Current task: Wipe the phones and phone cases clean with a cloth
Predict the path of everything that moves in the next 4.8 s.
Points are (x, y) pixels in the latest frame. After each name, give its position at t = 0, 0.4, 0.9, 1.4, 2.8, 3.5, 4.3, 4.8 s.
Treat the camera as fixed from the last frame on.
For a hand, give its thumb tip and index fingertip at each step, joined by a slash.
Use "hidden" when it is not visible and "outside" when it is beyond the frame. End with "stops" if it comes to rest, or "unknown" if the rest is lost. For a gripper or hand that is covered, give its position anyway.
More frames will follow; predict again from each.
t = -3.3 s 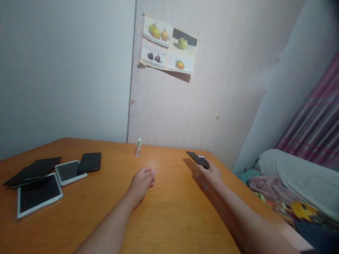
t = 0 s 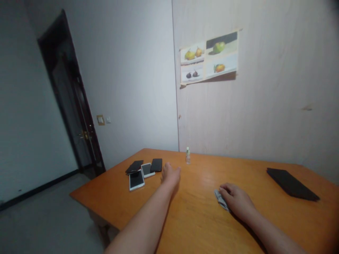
glossy black smartphone: (156, 164) (156, 164) (158, 162) (162, 158) (215, 175) (209, 179) (200, 191) (202, 195)
black phone case: (156, 166) (156, 166) (158, 162) (162, 160) (215, 175) (209, 180) (200, 191) (202, 194)
small grey cloth: (221, 200) (220, 200) (220, 199) (220, 199) (224, 202) (224, 206) (221, 204) (220, 207)
left hand: (179, 168)/(172, 165) (166, 169)/(156, 164) (162, 169)/(154, 166) (159, 156)/(160, 161) (217, 195)/(199, 169) (200, 173)/(202, 174) (194, 168)/(199, 173) (197, 171)/(200, 180)
right hand: (221, 188)/(220, 192) (220, 188)/(219, 192) (221, 188)/(219, 191) (221, 188)/(219, 191) (221, 178)/(218, 177) (217, 183)/(213, 177) (214, 182)/(208, 178) (217, 180)/(212, 189)

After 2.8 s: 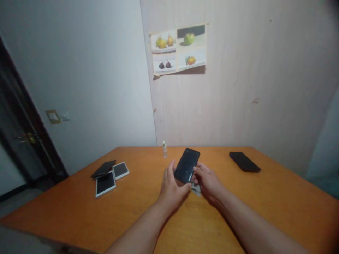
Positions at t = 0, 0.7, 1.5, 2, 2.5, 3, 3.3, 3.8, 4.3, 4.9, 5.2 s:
glossy black smartphone: (187, 165) (181, 170) (172, 183) (174, 187) (174, 188) (175, 188) (175, 188) (176, 188) (174, 189) (174, 185) (177, 182)
black phone case: (187, 166) (181, 171) (170, 185) (169, 188) (167, 189) (167, 189) (166, 190) (167, 188) (163, 189) (164, 185) (169, 182)
small grey cloth: (195, 189) (195, 192) (192, 191) (190, 195) (190, 197) (190, 196) (190, 195) (190, 195) (189, 193) stops
left hand: (189, 184)/(173, 162) (173, 166)/(176, 166) (166, 162)/(172, 166) (168, 164)/(172, 173) (167, 166)/(170, 175) (169, 167)/(172, 176) (170, 167)/(172, 178) (170, 166)/(172, 176) (168, 165)/(171, 174) (164, 161)/(177, 165) (169, 165)/(176, 169)
right hand: (192, 168)/(190, 167) (189, 172)/(186, 167) (185, 172)/(181, 169) (187, 170)/(184, 179) (188, 172)/(183, 181) (188, 171)/(182, 181) (188, 170)/(189, 185) (189, 168)/(186, 182) (188, 172)/(193, 181) (184, 178)/(183, 181) (189, 173)/(188, 178)

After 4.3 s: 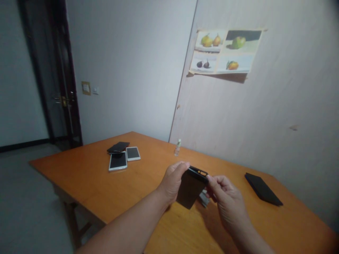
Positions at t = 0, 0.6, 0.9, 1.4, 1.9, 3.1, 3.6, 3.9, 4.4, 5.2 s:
glossy black smartphone: (191, 189) (188, 185) (190, 183) (196, 184) (201, 186) (201, 187) (201, 187) (201, 184) (200, 176) (194, 181)
black phone case: (192, 186) (189, 181) (189, 180) (185, 179) (176, 172) (171, 169) (171, 166) (168, 166) stops
small grey cloth: (204, 198) (203, 198) (203, 199) hidden hidden hidden hidden hidden (205, 197) (209, 185)
left hand: (189, 163)/(188, 173) (184, 158)/(193, 166) (185, 163)/(190, 170) (188, 173)/(186, 171) (175, 166)/(175, 163) (170, 162)/(165, 157) (173, 177)/(173, 166) (182, 168)/(180, 163) (199, 195)/(196, 168) (188, 195)/(190, 176)
right hand: (209, 177)/(210, 188) (202, 181)/(197, 184) (206, 178)/(201, 182) unknown

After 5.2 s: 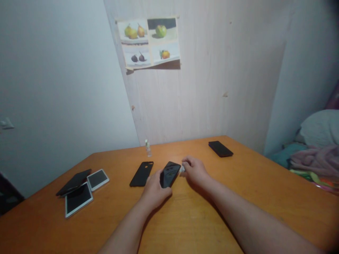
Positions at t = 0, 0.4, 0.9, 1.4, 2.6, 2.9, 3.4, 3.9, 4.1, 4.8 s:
glossy black smartphone: (169, 174) (171, 178) (171, 179) (172, 179) (168, 184) (170, 181) (169, 184) (169, 183) (170, 180) (168, 183)
small grey cloth: (183, 170) (177, 174) (180, 173) (166, 184) (172, 175) (163, 181) (174, 170) (175, 170) (162, 184) (172, 172)
left hand: (168, 190)/(165, 171) (169, 192)/(167, 174) (174, 194)/(165, 175) (169, 198)/(164, 185) (172, 201)/(159, 184) (171, 199)/(160, 186) (172, 201)/(159, 187) stops
right hand: (184, 163)/(181, 164) (181, 171)/(178, 171) (185, 171)/(182, 171) (172, 192)/(165, 189) (171, 183)/(170, 179) (165, 187)/(163, 182) (173, 177)/(173, 171) (174, 177)/(174, 170) (167, 187)/(164, 180) (170, 185)/(169, 177)

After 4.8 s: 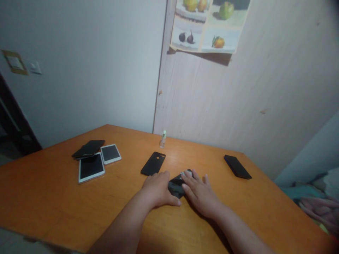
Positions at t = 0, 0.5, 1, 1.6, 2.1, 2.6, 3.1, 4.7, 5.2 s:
small grey cloth: (186, 174) (182, 183) (177, 190) (179, 189) (182, 185) (171, 185) (187, 173) (190, 174) (196, 177)
left hand: (180, 204)/(169, 184) (177, 202)/(169, 185) (177, 202)/(169, 186) (178, 202)/(169, 186) (177, 201)/(170, 186) (177, 196)/(171, 186) (178, 201)/(170, 185) stops
right hand: (182, 187)/(180, 177) (189, 202)/(182, 185) (195, 208)/(179, 190) (192, 205)/(178, 189) (186, 200)/(178, 190) (177, 198)/(167, 188) (185, 182)/(183, 173) (191, 187)/(185, 176) (199, 184)/(192, 182)

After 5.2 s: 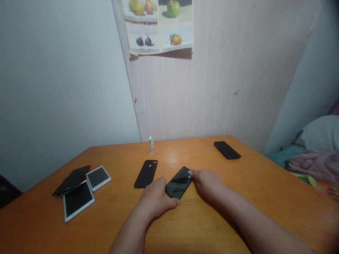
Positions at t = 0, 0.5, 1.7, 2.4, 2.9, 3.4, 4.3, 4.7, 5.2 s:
glossy black smartphone: (179, 183) (179, 183) (179, 182) (178, 182) (177, 182) (182, 180) (177, 196) (176, 195) (178, 196)
small grey cloth: (190, 174) hidden (188, 173) (187, 170) (188, 168) (191, 162) (182, 175) (182, 177) (181, 178)
left hand: (177, 202)/(167, 191) (176, 201)/(167, 192) (177, 200)/(168, 191) (178, 199)/(167, 189) (175, 197)/(166, 189) (176, 201)/(173, 183) (172, 207)/(171, 205) (170, 208)/(170, 207) (171, 210)/(173, 210)

